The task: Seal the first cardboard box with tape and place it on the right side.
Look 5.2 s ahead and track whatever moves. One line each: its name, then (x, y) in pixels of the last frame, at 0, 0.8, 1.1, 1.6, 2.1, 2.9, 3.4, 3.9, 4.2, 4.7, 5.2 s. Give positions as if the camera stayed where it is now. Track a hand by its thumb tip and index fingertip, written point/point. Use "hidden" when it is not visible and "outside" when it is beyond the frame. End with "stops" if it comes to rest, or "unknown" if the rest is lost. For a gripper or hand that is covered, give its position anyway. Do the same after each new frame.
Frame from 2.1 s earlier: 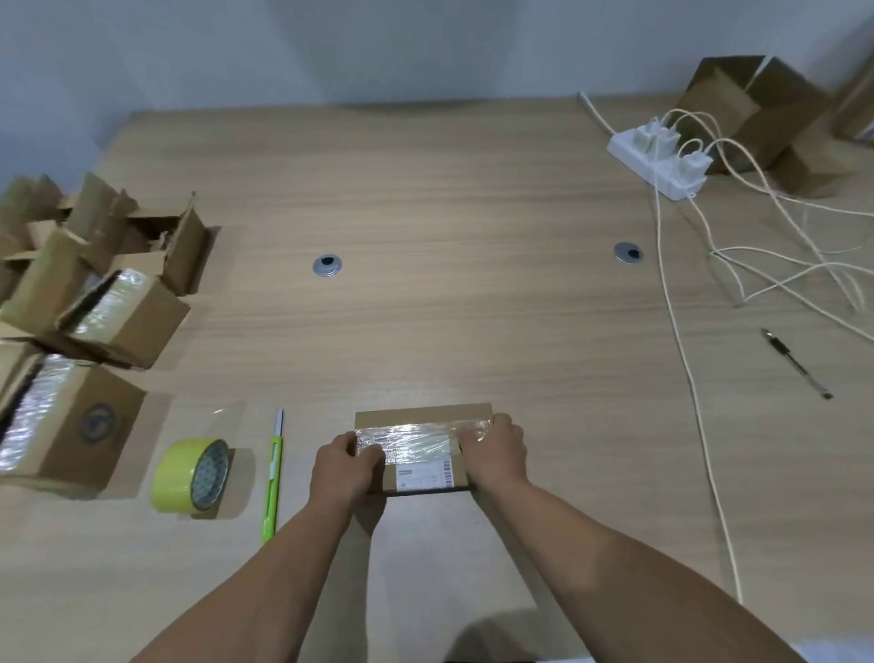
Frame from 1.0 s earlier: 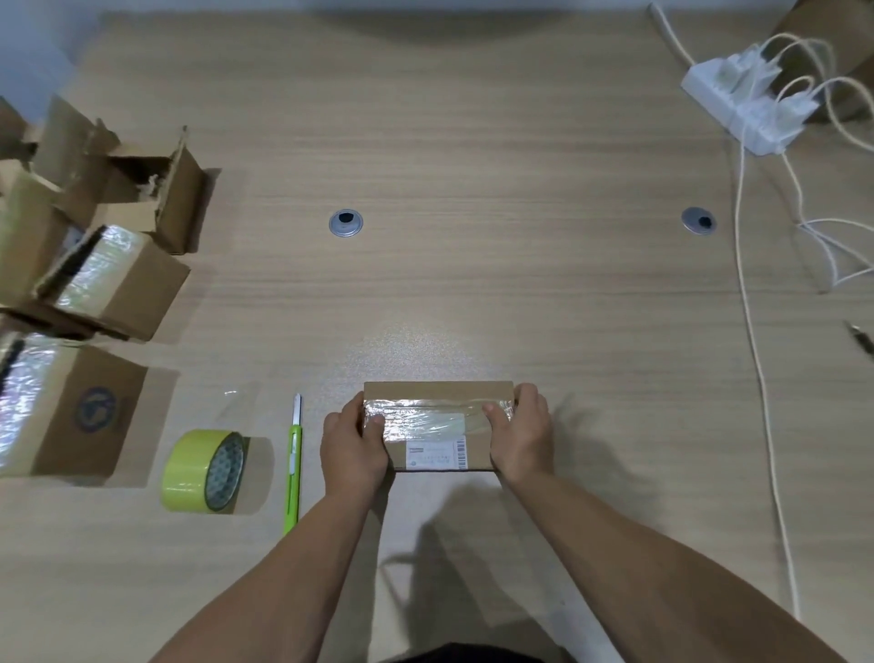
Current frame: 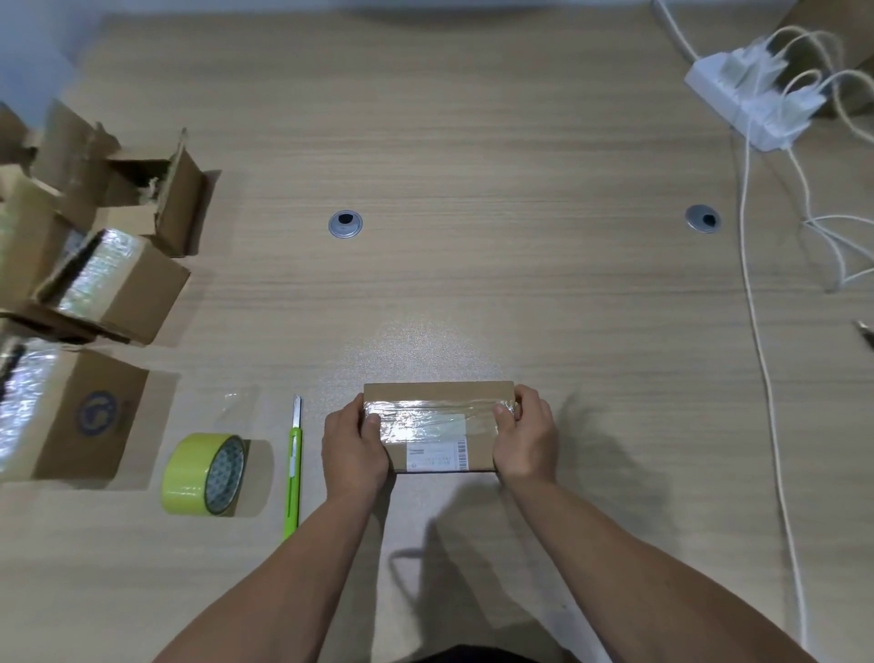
flat cardboard box with white label: (438, 427) (439, 428) (439, 430) (438, 428) (444, 403) (460, 380) (456, 372) stops
left hand: (368, 416)/(365, 394) (375, 398)/(365, 409) (361, 407)/(366, 403) (384, 426)/(367, 398) (359, 419)/(347, 397) (439, 343)/(426, 307) (418, 324)/(423, 308) (440, 323)/(419, 305) (420, 314)/(437, 331) (434, 304)/(435, 309) (441, 304)/(420, 291)
right hand: (501, 409)/(507, 398) (493, 395)/(511, 396) (512, 404)/(510, 399) (480, 420)/(514, 384) (509, 366)/(517, 332) (470, 340)/(479, 317) (485, 320)/(480, 321) (469, 317)/(479, 319) (491, 313)/(479, 317) (482, 305)/(480, 307) (464, 306)/(478, 311)

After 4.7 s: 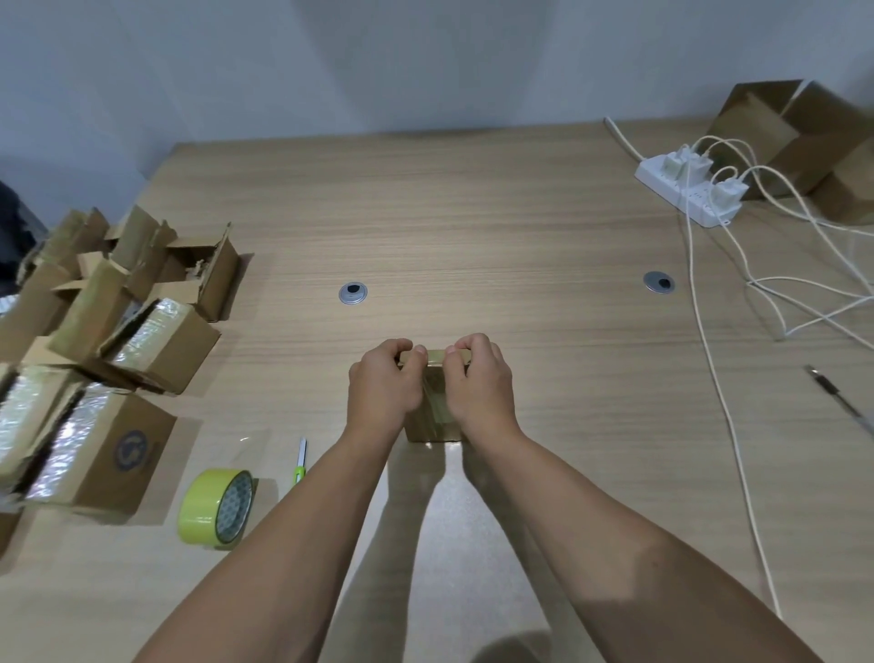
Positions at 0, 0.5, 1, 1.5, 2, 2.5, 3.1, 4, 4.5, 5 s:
flat cardboard box with white label: (434, 396) (434, 399) (433, 398) (408, 418) (438, 461) stops
left hand: (416, 345)/(418, 351) (421, 344)/(406, 337) (388, 346)/(392, 342) (375, 391)/(380, 383) (412, 440)/(389, 434) (403, 453)/(363, 430) (416, 446)/(365, 435) (397, 458)/(371, 439) (375, 466)/(364, 439) (406, 450)/(374, 446)
right hand: (455, 346)/(455, 349) (439, 347)/(452, 352) (469, 357)/(459, 358) (404, 430)/(390, 425) (469, 445)/(493, 434) (454, 451)/(499, 430) (445, 442)/(500, 429) (455, 458)/(503, 427) (487, 458)/(499, 426) (453, 439)/(498, 434)

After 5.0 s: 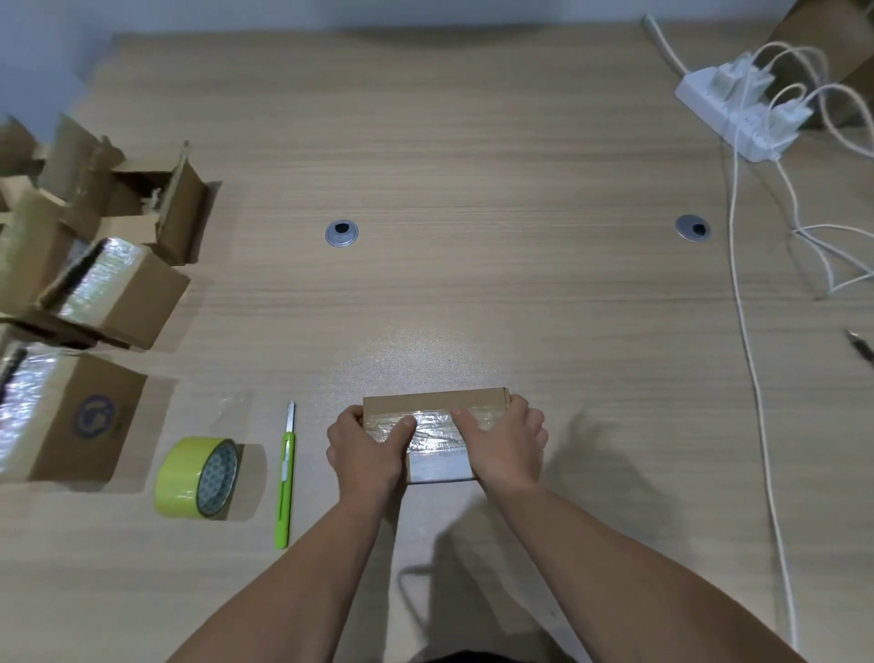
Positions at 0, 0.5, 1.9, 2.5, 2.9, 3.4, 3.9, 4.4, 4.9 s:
flat cardboard box with white label: (436, 435) (436, 438) (428, 392) (428, 384) (432, 382) (429, 383) (424, 405) (445, 420) (447, 445)
left hand: (406, 418)/(371, 412) (351, 418)/(363, 412) (409, 344)/(384, 332) (412, 328)/(394, 339) (399, 316)/(397, 344) (378, 319)/(387, 361) (380, 378)/(405, 393) (426, 433)/(423, 421) (413, 430)/(373, 430)
right hand: (458, 407)/(506, 399) (512, 406)/(504, 407) (431, 342)/(448, 355) (440, 327)/(450, 342) (457, 320)/(448, 336) (458, 317)/(447, 335) (457, 350)/(459, 359) (495, 377)/(479, 384) (484, 399)/(506, 408)

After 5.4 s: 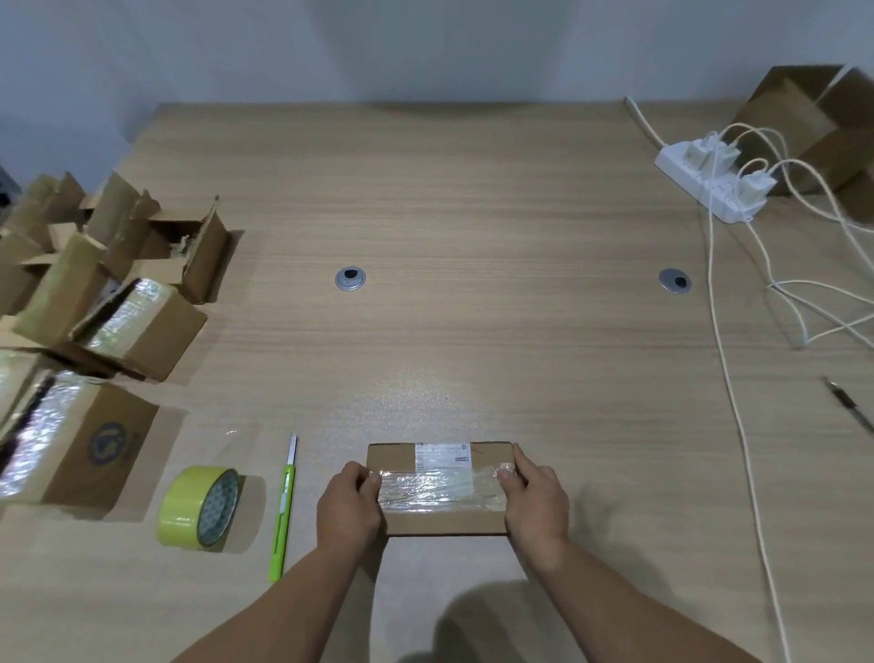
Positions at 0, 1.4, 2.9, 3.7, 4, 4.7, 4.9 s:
flat cardboard box with white label: (441, 488) (512, 442) (605, 279) stops
left hand: (370, 473)/(370, 490) (439, 433)/(466, 445) (569, 268)/(581, 272) (529, 322)/(524, 322) (462, 397)/(463, 393) (279, 568)/(294, 552) (220, 605)/(237, 585)
right hand: (506, 470)/(516, 444) (595, 440)/(583, 428) (668, 290)/(657, 270) (593, 328)/(579, 325) (530, 386)/(513, 378) (348, 526)/(337, 516) (282, 560)/(272, 556)

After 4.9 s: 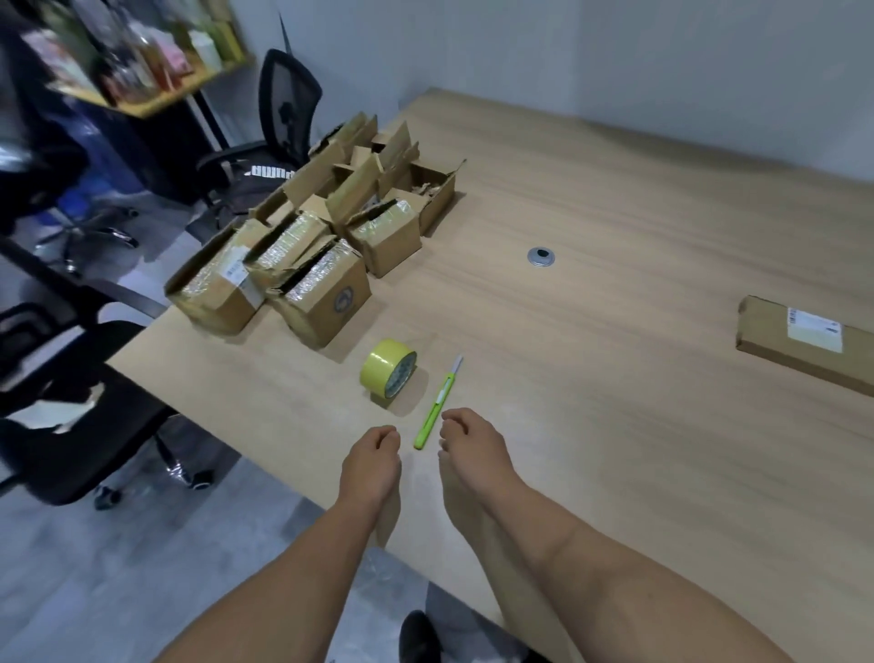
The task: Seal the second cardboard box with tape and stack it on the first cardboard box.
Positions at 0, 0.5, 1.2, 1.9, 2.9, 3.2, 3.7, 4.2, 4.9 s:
cardboard box with round blue logo: (321, 293) (321, 293) (321, 293) (329, 300) (483, 316) (525, 370) (516, 376) (532, 377) (532, 373)
left hand: (390, 434)/(399, 431) (328, 400)/(335, 398) (250, 292)/(266, 303) (262, 273)/(280, 284) (444, 308)/(457, 309) (503, 353)/(510, 355) (494, 357)/(498, 358) (505, 329)/(502, 326) (508, 320)/(494, 309)
right hand: (448, 423)/(435, 419) (391, 369)/(376, 370) (349, 297)/(339, 307) (333, 280)/(332, 292) (508, 305)/(494, 307) (563, 364)/(549, 361) (537, 365)/(550, 319) (570, 369)/(574, 378) (576, 364)/(559, 364)

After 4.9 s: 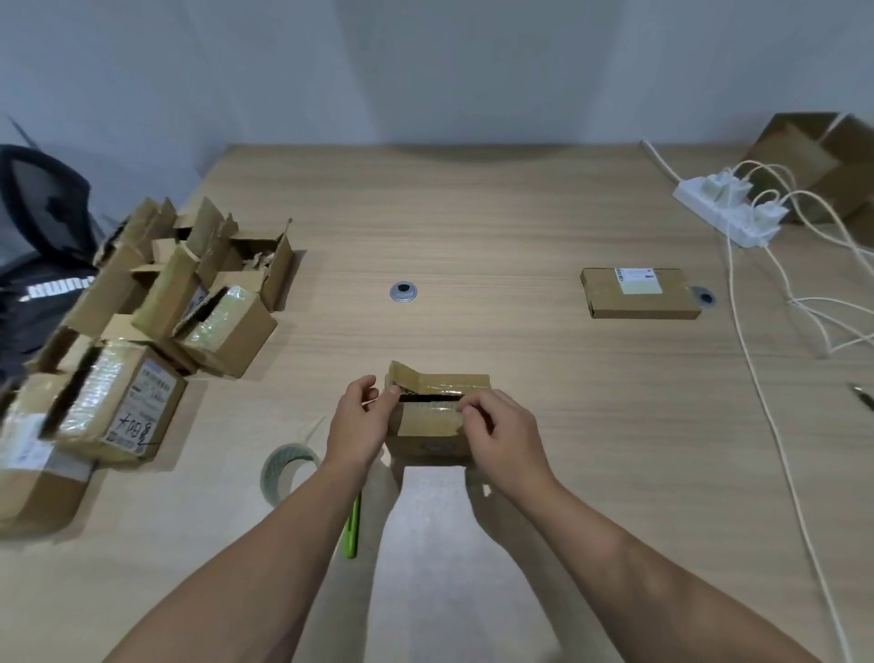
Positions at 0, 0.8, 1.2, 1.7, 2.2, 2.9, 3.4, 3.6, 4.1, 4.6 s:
cardboard box with round blue logo: (437, 417) (459, 417) (459, 417) (459, 417) (459, 417) (459, 417) (433, 430) (443, 428) (452, 433) (451, 434)
yellow-green tape roll: (291, 474) (291, 474) (317, 489) (335, 492) (305, 477) (338, 417) (381, 406) (395, 424) (414, 421) (415, 418)
left hand: (391, 384)/(374, 374) (249, 455)/(255, 450) (273, 442)/(274, 459) (272, 445)/(285, 449) (280, 419)/(291, 423) (324, 358)/(323, 364) (428, 363)/(430, 371) (447, 391)/(448, 396) (488, 393)/(472, 398) (489, 392)/(471, 392)
right hand: (470, 408)/(456, 414) (332, 449)/(330, 470) (304, 427)/(308, 448) (309, 437)/(305, 438) (295, 407)/(286, 417) (371, 361)/(374, 340) (440, 407)/(430, 391) (469, 409)/(469, 389) (484, 401)/(495, 387) (514, 397)/(507, 417)

